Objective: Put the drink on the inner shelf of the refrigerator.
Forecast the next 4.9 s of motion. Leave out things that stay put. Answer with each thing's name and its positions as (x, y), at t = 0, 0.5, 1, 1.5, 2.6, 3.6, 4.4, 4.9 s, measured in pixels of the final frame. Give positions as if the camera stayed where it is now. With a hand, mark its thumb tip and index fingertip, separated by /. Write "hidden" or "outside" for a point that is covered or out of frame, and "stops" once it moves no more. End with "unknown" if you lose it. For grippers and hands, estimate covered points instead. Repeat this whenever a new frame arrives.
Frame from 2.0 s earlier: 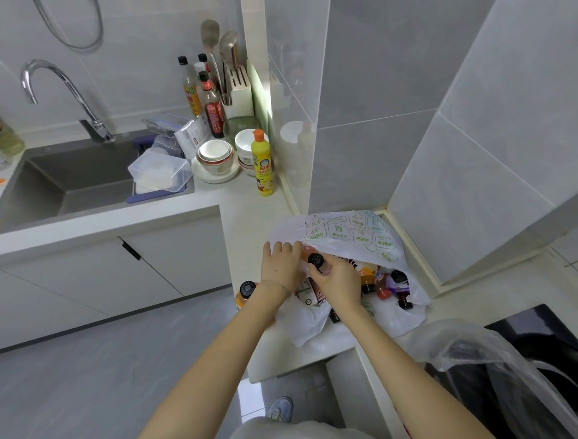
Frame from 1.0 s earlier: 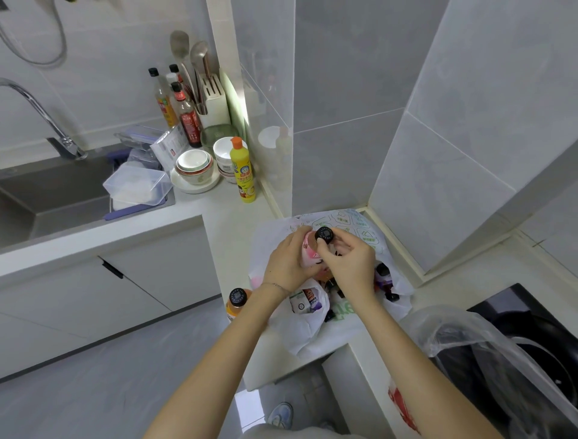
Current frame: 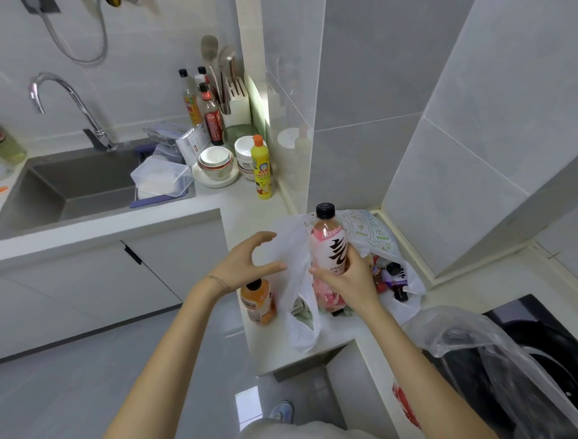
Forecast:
pink drink bottle with black cap: (329, 260) (300, 277) (302, 277) (270, 360) hidden hidden hidden hidden
orange drink bottle with black cap: (258, 301) (255, 297) (243, 288) outside hidden hidden hidden hidden
left hand: (286, 264)/(277, 234) (267, 316)/(257, 282) (261, 296)/(246, 267) (221, 418)/(178, 373) unknown
right hand: (310, 270)/(325, 243) (283, 289)/(297, 263) (281, 287)/(300, 259) (247, 389)/(258, 329) unknown

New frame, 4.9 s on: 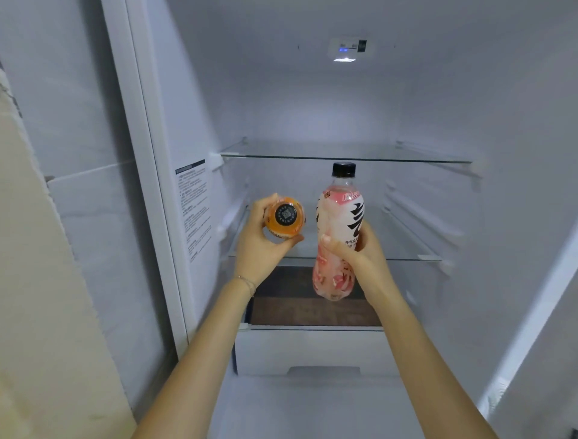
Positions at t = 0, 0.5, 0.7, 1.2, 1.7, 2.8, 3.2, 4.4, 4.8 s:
pink drink bottle with black cap: (338, 234) (341, 246) (347, 250) (356, 248) (340, 235) (317, 210) (306, 199) (285, 203) (286, 203)
orange drink bottle with black cap: (284, 218) (301, 232) (305, 232) (290, 218) (267, 203) (258, 199) stops
left hand: (305, 237)/(280, 201) (305, 261)/(301, 220) (321, 269)/(309, 219) (319, 241)/(306, 211) (287, 219)/(268, 198) (324, 189)/(313, 161) (302, 180)/(304, 170) (289, 219)/(274, 202) (286, 217)/(277, 203)
right hand: (319, 237)/(335, 216) (321, 246)/(338, 222) (332, 252)/(344, 227) (341, 250)/(353, 228) (327, 239)/(338, 215) (297, 232)/(313, 193) (286, 227)/(300, 184) (284, 233)/(293, 200) (284, 230)/(295, 201)

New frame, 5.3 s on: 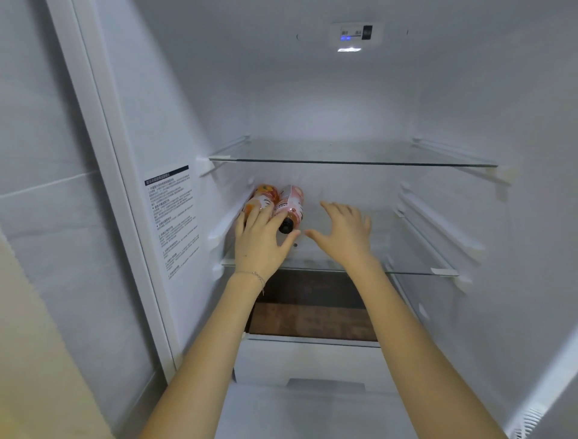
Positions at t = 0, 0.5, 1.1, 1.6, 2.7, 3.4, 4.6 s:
left hand: (296, 229)/(284, 210) (321, 281)/(306, 239) outside unknown
right hand: (307, 225)/(324, 196) (343, 275)/(373, 229) unknown

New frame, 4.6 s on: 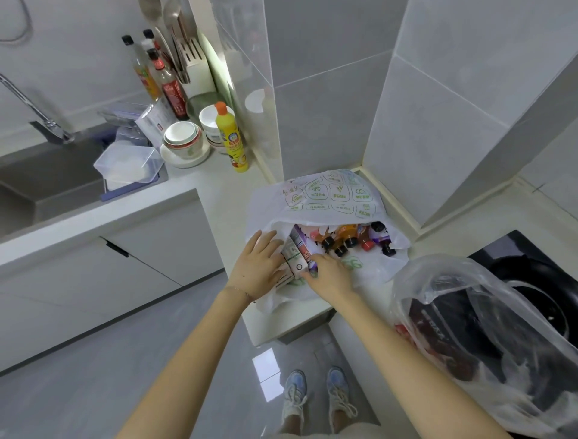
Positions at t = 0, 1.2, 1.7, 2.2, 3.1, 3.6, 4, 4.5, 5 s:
orange drink bottle with black cap: (348, 234) (348, 234) (348, 234) (348, 234) (348, 234) (348, 234) (334, 247) (343, 240) (350, 233)
small white and green drink carton: (294, 257) (309, 251) (296, 241) (254, 241) (256, 257) (281, 243) (284, 244) (297, 239) (309, 236)
left hand: (278, 275)/(275, 265) (306, 278)/(300, 232) (310, 258)/(293, 228) (273, 256)/(252, 225) (277, 273)/(253, 247) (296, 255)/(278, 233) (299, 256)/(282, 235) (313, 253)/(297, 228) (327, 252)/(310, 225)
right hand: (302, 270)/(311, 259) (302, 243)/(316, 236) (320, 218)/(320, 221) (298, 254)/(304, 257) (280, 259)/(265, 250) (325, 264)/(341, 251) (326, 262)/(334, 262) (345, 250)/(354, 250) (364, 225)/(371, 217)

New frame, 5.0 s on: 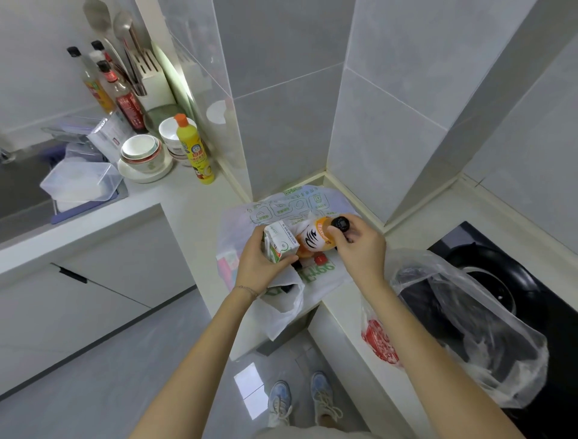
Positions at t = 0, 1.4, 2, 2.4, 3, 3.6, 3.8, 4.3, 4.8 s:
orange drink bottle with black cap: (318, 235) (308, 254) (195, 417) hidden hidden hidden hidden hidden hidden
small white and green drink carton: (279, 242) (243, 236) outside hidden hidden hidden hidden hidden hidden
left hand: (297, 256)/(279, 231) (266, 250)/(241, 218) outside unknown
right hand: (330, 227)/(336, 219) (290, 263)/(308, 231) outside/(156, 372) unknown

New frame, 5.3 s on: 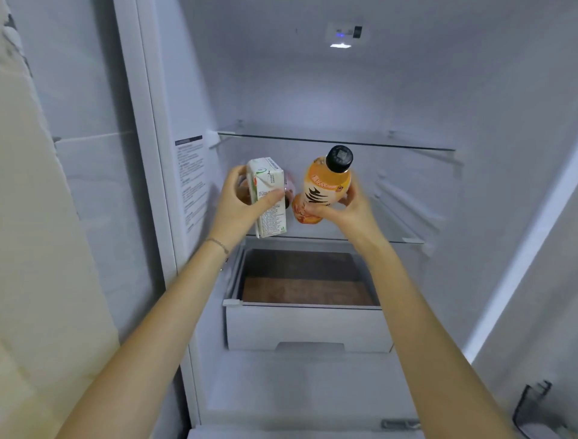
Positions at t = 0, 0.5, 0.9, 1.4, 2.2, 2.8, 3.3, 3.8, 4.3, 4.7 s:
orange drink bottle with black cap: (322, 186) (317, 185) (320, 191) (309, 200) (305, 194) (305, 187) (310, 181) stops
small white and green drink carton: (266, 196) (279, 201) (271, 196) (269, 196) (268, 195) (277, 191) (284, 194) (317, 196) (341, 196) (352, 196)
left hand: (279, 190)/(258, 169) (294, 201)/(271, 176) (285, 192)/(261, 172) (283, 192)/(260, 173) (282, 190)/(259, 172) (291, 186)/(267, 169) (300, 186)/(274, 172) (321, 187)/(303, 181) (343, 193)/(328, 175) (355, 193)/(340, 176)
right hand: (305, 207)/(325, 171) (302, 206)/(316, 174) (311, 210)/(327, 181) (295, 221)/(309, 187) (300, 216)/(317, 193) (300, 209)/(314, 190) (298, 220)/(301, 184) (318, 211)/(328, 187) (332, 207)/(346, 186) (356, 208)/(364, 197)

